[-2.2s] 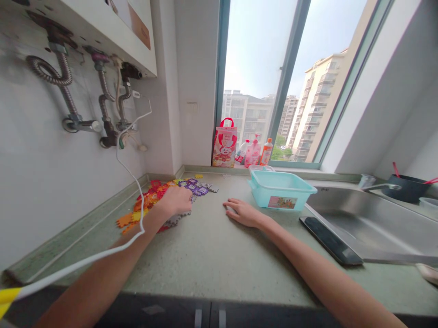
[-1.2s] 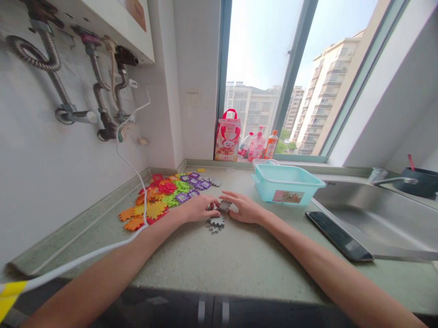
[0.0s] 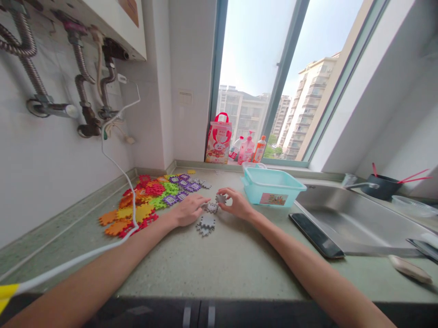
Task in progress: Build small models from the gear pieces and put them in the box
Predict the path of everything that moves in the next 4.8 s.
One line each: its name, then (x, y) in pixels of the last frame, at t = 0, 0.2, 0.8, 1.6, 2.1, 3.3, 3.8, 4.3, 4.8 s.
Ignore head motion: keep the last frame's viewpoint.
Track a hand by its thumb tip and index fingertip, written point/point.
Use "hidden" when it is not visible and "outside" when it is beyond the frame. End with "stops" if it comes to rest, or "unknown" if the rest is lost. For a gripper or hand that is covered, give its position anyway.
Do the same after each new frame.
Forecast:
stack of gray gear pieces: (206, 224) (206, 224) (206, 224) (206, 224) (206, 224) (204, 215) (206, 214) (207, 215) (204, 213)
left hand: (200, 209)/(210, 202) (193, 202)/(199, 191) (199, 204)/(195, 199) (202, 204)/(203, 205) (206, 232)/(207, 220) (203, 223)/(203, 209) (206, 220)/(200, 209) (208, 222)/(201, 212) (203, 220)/(202, 210)
right hand: (220, 205)/(217, 196) (212, 211)/(209, 206) (222, 206)/(219, 199) (214, 209)/(211, 203) (221, 208)/(217, 202) (224, 205)/(221, 197) (224, 205)/(221, 197) (223, 205)/(220, 197) (212, 218)/(205, 207)

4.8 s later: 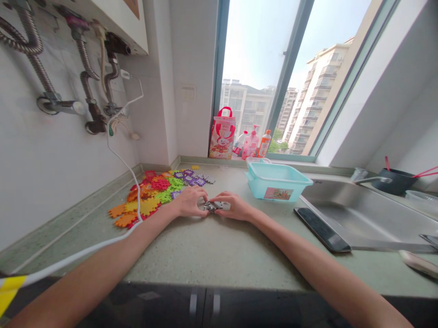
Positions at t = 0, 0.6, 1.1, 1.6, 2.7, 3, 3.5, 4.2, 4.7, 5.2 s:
stack of gray gear pieces: (208, 207) (213, 206) (227, 195) (217, 205) stops
small bunch of gray gear pieces: hidden hidden hidden hidden (209, 179) (205, 178) (202, 177) (198, 176) (222, 193) (235, 200)
left hand: (207, 213)/(206, 204) (210, 213)/(209, 200) (209, 204)/(205, 185) (202, 207)/(199, 186) (194, 195)/(199, 190) (194, 196)/(200, 190) (195, 196)/(200, 190) (195, 196)/(200, 189) (194, 195)/(199, 190) (212, 212)/(214, 192)
right hand: (216, 211)/(209, 201) (217, 212)/(210, 200) (226, 201)/(221, 191) (217, 213)/(210, 200) (213, 182)/(212, 173) (210, 179)/(208, 174) (203, 177)/(203, 173) (196, 178)/(197, 174) (220, 195)/(220, 190) (230, 203)/(229, 195)

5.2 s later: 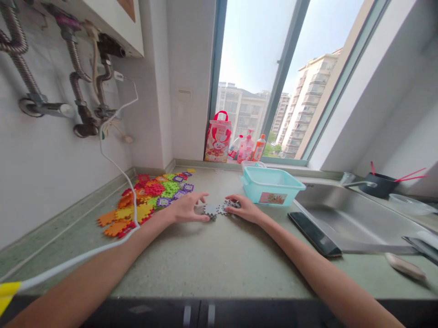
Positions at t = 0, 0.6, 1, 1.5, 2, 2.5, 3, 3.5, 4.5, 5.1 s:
left hand: (207, 218)/(209, 197) (215, 221)/(212, 204) (212, 215)/(211, 206) (209, 221)/(212, 202) (211, 222)/(214, 196) (210, 222)/(213, 196) (210, 222)/(213, 196) (213, 225)/(216, 198) (212, 220)/(213, 198) (212, 213)/(211, 205)
right hand: (225, 208)/(224, 200) (226, 210)/(224, 199) (232, 210)/(227, 202) (229, 210)/(225, 202) (216, 217)/(214, 210) (242, 213)/(239, 202) (226, 235)/(227, 218) (225, 215)/(221, 208) (233, 230)/(227, 222) (230, 231)/(220, 221)

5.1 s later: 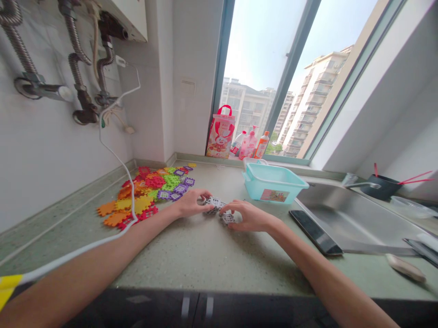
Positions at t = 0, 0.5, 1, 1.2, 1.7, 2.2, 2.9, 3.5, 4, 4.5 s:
left hand: (213, 207)/(212, 200) (210, 214)/(207, 202) (214, 219)/(209, 210) (214, 219)/(209, 210) (213, 221)/(215, 202) (215, 220)/(212, 209) (215, 213)/(214, 204) stops
right hand: (231, 227)/(221, 216) (235, 225)/(233, 215) (221, 214)/(223, 205) (227, 207)/(225, 198) (232, 209)/(228, 201) (219, 214)/(219, 209) (226, 222)/(224, 204) (222, 208)/(219, 203) (236, 204)/(231, 195) (245, 200)/(239, 191)

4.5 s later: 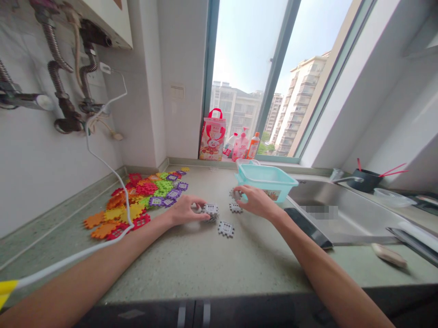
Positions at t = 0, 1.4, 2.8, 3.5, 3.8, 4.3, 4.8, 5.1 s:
stack of gray gear pieces: (211, 211) (211, 210) (212, 212) (211, 212) (220, 183) (274, 126) (260, 171) (258, 175)
left hand: (209, 217)/(207, 207) (211, 217)/(209, 206) (208, 217)/(207, 203) (193, 187)/(202, 195) (191, 186)/(201, 195) (194, 190)/(201, 200) (198, 192)/(201, 203) (201, 196)/(202, 196)
right hand: (238, 202)/(232, 193) (215, 216)/(209, 209) (213, 224)/(207, 206) (212, 223)/(206, 205) (221, 193)/(220, 177) (266, 135)/(276, 120) (262, 175)/(260, 170) (261, 181)/(258, 177)

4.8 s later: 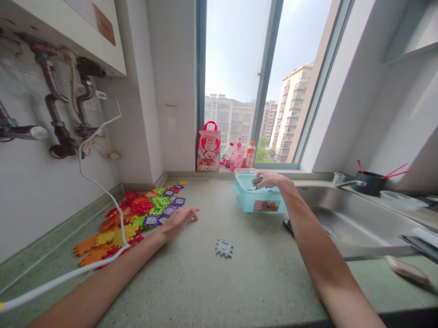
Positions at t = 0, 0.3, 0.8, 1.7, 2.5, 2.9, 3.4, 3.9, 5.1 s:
stack of gray gear pieces: (258, 181) (257, 185) (250, 190) hidden hidden hidden hidden hidden hidden
gray gear piece: (224, 248) (224, 248) (224, 248) (222, 240) (228, 225) (228, 222) (221, 220) (218, 221) hidden
purple gear piece: hidden hidden hidden hidden (199, 215) (204, 223) (204, 238) (189, 211) (189, 209)
left hand: (193, 209)/(199, 219) (197, 213)/(200, 211) (196, 211)/(200, 218) (192, 221)/(190, 209) (190, 225)/(186, 203) (201, 240)/(208, 220) (204, 248)/(210, 238) (196, 222)/(192, 211) (196, 222)/(190, 209)
right hand: (260, 185)/(258, 180) (260, 191)/(257, 187) (257, 149)/(254, 142) (220, 251)/(214, 235) (225, 231)/(222, 222) (224, 227)/(222, 216) (215, 225)/(213, 218) (220, 227)/(216, 219) (255, 186)/(253, 184)

